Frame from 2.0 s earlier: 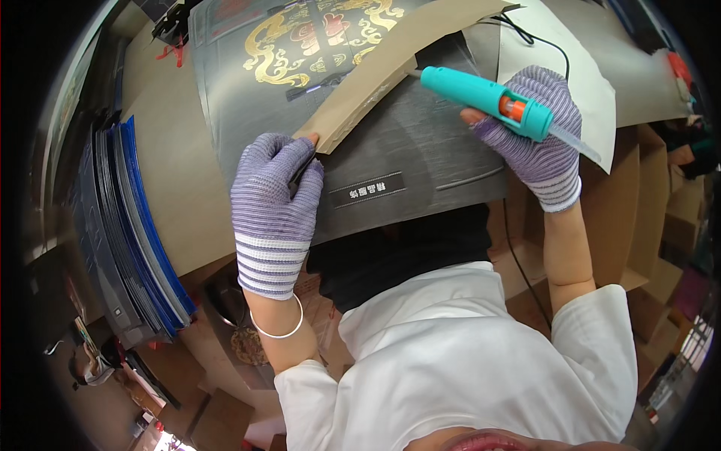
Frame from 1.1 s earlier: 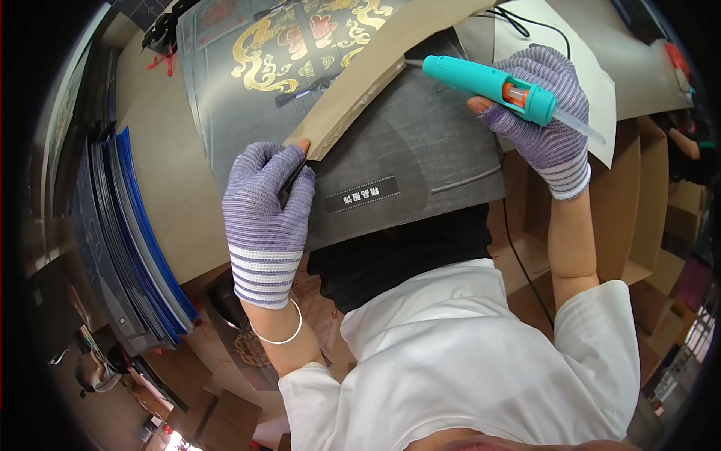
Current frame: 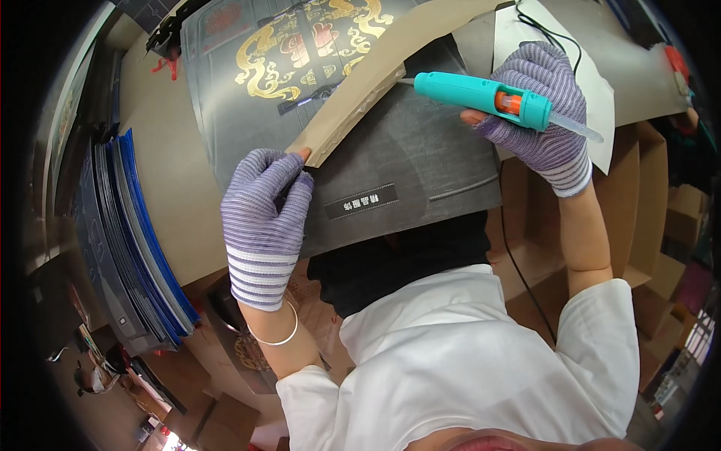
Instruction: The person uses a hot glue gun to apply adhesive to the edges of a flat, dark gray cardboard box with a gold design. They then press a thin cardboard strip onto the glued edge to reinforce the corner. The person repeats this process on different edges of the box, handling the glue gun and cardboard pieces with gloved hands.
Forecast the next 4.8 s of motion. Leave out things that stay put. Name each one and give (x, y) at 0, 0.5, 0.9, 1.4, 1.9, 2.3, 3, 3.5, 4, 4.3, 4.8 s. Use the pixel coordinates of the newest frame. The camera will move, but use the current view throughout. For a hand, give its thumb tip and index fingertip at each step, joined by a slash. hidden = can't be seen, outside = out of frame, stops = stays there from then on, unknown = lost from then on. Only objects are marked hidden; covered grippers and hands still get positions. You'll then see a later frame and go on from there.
teal hot glue gun: (487, 97) (579, 13) (518, 34) (566, 66) stops
long curved cardboard strip: (358, 96) (327, 52) (339, 51) (358, 49) (331, 140) (304, 80) (317, 58) (364, 164) (369, 202) stops
left hand: (300, 180)/(299, 153) (250, 144)/(255, 135) (348, 67)/(349, 62) (265, 183)/(264, 172) (254, 173)/(245, 153) (316, 264)/(284, 222) (484, 299)/(517, 256) (291, 208)/(282, 170) (310, 236)/(313, 222) (312, 235)/(319, 219) (314, 235)/(319, 221)
right hand: (464, 124)/(488, 93) (569, 24)/(572, 19) (507, 57)/(512, 47) (616, 115)/(620, 102) (430, 120)/(416, 68) (434, 95)/(440, 58) (408, 53)/(414, 25) (462, 142)/(446, 118) (458, 179)/(435, 172) (458, 179)/(429, 168) (451, 187)/(426, 172)

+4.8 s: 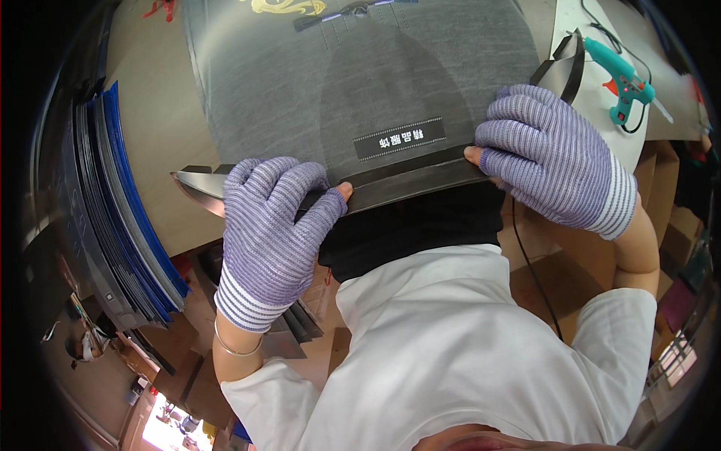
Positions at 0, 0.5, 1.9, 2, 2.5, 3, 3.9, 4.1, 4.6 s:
long curved cardboard strip: (408, 180) (419, 176) (401, 186) (397, 189) (405, 177) (403, 179) (409, 174) (399, 160) (399, 150)
left hand: (332, 210)/(341, 195) (333, 212)/(357, 193) (334, 222)/(345, 185) (337, 227)/(346, 189) (335, 218)/(341, 186) (335, 215)/(342, 186) (266, 209)/(278, 174) (267, 164)/(285, 138) (309, 119)/(261, 71)
right hand: (496, 174)/(475, 153) (482, 182)/(476, 156) (397, 198)/(374, 191) (433, 193)/(416, 183) (484, 179)/(475, 174) (487, 179)/(483, 175) (547, 131)/(520, 120) (496, 87)/(460, 72) (460, 86)/(462, 19)

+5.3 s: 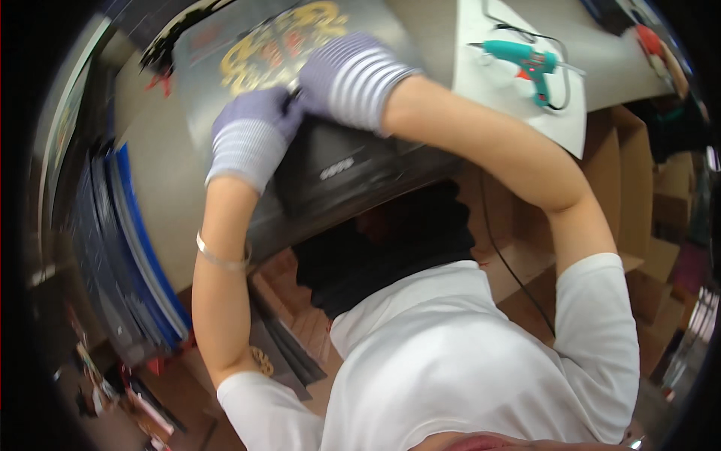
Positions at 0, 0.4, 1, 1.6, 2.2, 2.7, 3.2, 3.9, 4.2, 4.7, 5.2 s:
teal hot glue gun: (527, 60) (527, 60) (528, 68) (342, 158) (331, 127) hidden (705, 219) (705, 159) (572, 103) (379, 130) (357, 111)
long curved cardboard strip: (341, 194) (345, 194) (350, 201) (356, 211) (351, 205) (339, 193) (339, 193) (339, 193) (339, 193) (359, 204) (361, 189)
left hand: (299, 101)/(285, 104) (306, 98)/(293, 99) (248, 175)/(234, 149) (248, 172)/(222, 146) (226, 182)/(206, 157) outside outside (527, 6)/outside (312, 7)/outside (238, 209)/(207, 190) (252, 177)/(214, 147)
right hand: (306, 98)/(316, 86) (316, 96)/(319, 86) (530, 86)/(533, 69) (336, 199)/(349, 157) (334, 149)/(326, 118) unknown

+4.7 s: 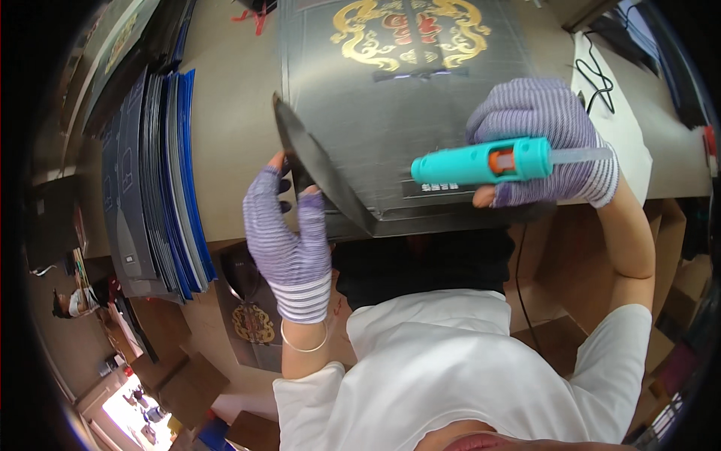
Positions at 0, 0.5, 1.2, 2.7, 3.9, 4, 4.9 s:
teal hot glue gun: (487, 161) (465, 131) (464, 174) (493, 127) (515, 90) (513, 85) (509, 90)
long curved cardboard strip: (439, 223) (448, 211) (437, 221) (452, 218) (452, 220) (453, 219) (441, 231)
left hand: (311, 190)/(281, 160) (339, 162)/(306, 116) (358, 156)/(339, 103) (364, 158)/(342, 107) (365, 166)/(344, 108) (358, 167)/(337, 110) (384, 148)/(393, 111)
right hand: (483, 211)/(495, 154) (448, 181)/(474, 130) (454, 200)/(475, 150) (472, 159)/(489, 109) (487, 122)/(522, 96) (489, 116)/(518, 91) (491, 117)/(514, 91)

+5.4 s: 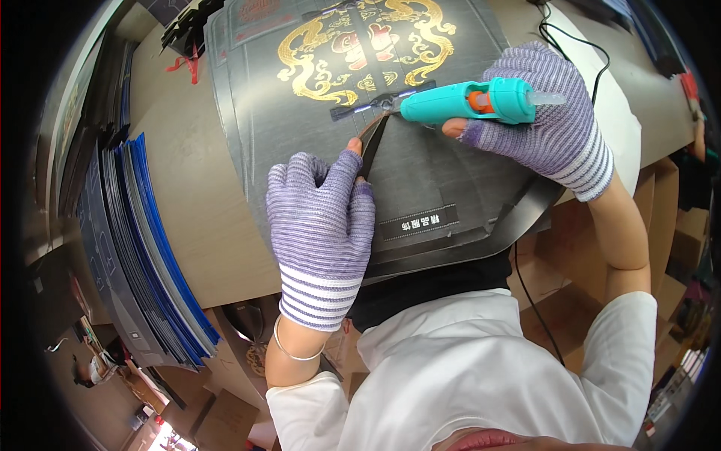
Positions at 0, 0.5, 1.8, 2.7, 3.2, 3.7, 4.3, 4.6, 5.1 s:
teal hot glue gun: (471, 103) (469, 101) (544, 189) (524, 207) (527, 142) (495, 100) (588, 71) (608, 98) (608, 98)
long curved cardboard strip: (428, 255) (427, 254) (421, 250) (416, 253) (424, 257) (427, 253) (394, 215) (408, 236) (425, 245)
left hand: (354, 189)/(355, 147) (352, 187)/(353, 150) (349, 177)/(344, 152) (349, 180)/(342, 154) (350, 181)/(346, 152) (350, 183)/(352, 151) (331, 155)/(332, 130) (338, 167)/(336, 144) (351, 169)/(349, 136)
right hand: (455, 141)/(486, 101) (456, 138)/(492, 105) (531, 205)/(560, 160) (540, 230)/(551, 163) (521, 160)/(541, 118) (477, 132)/(486, 100) (573, 78)/(576, 68) (614, 121)/(622, 107) (530, 180)/(519, 165)

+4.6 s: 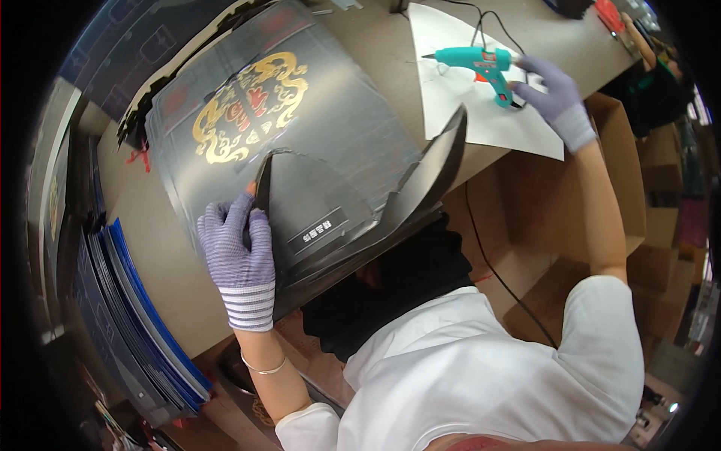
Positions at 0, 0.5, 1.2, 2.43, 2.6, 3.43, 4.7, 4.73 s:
long curved cardboard strip: (329, 256) (330, 256) (329, 250) (340, 242) (340, 242) (337, 235) (245, 393) (240, 387)
dark gray cardboard panel with gold design: (279, 156) (279, 156) (279, 156) (279, 156) (279, 156) (283, 159) (273, 435) (270, 429)
left hand: (254, 213)/(249, 195) (263, 211)/(254, 186) (264, 212)/(255, 184) (270, 196)/(267, 167) (269, 195)/(267, 167) (269, 190)/(268, 166) outside/(313, 450) (318, 449)/(308, 440)
right hand: (507, 79)/(512, 62) (406, 167)/(384, 158) (352, 179)/(315, 152) (299, 151)/(294, 135) (297, 150)/(289, 134) (311, 148)/(307, 132) (232, 327)/(210, 330) (231, 324)/(209, 328)

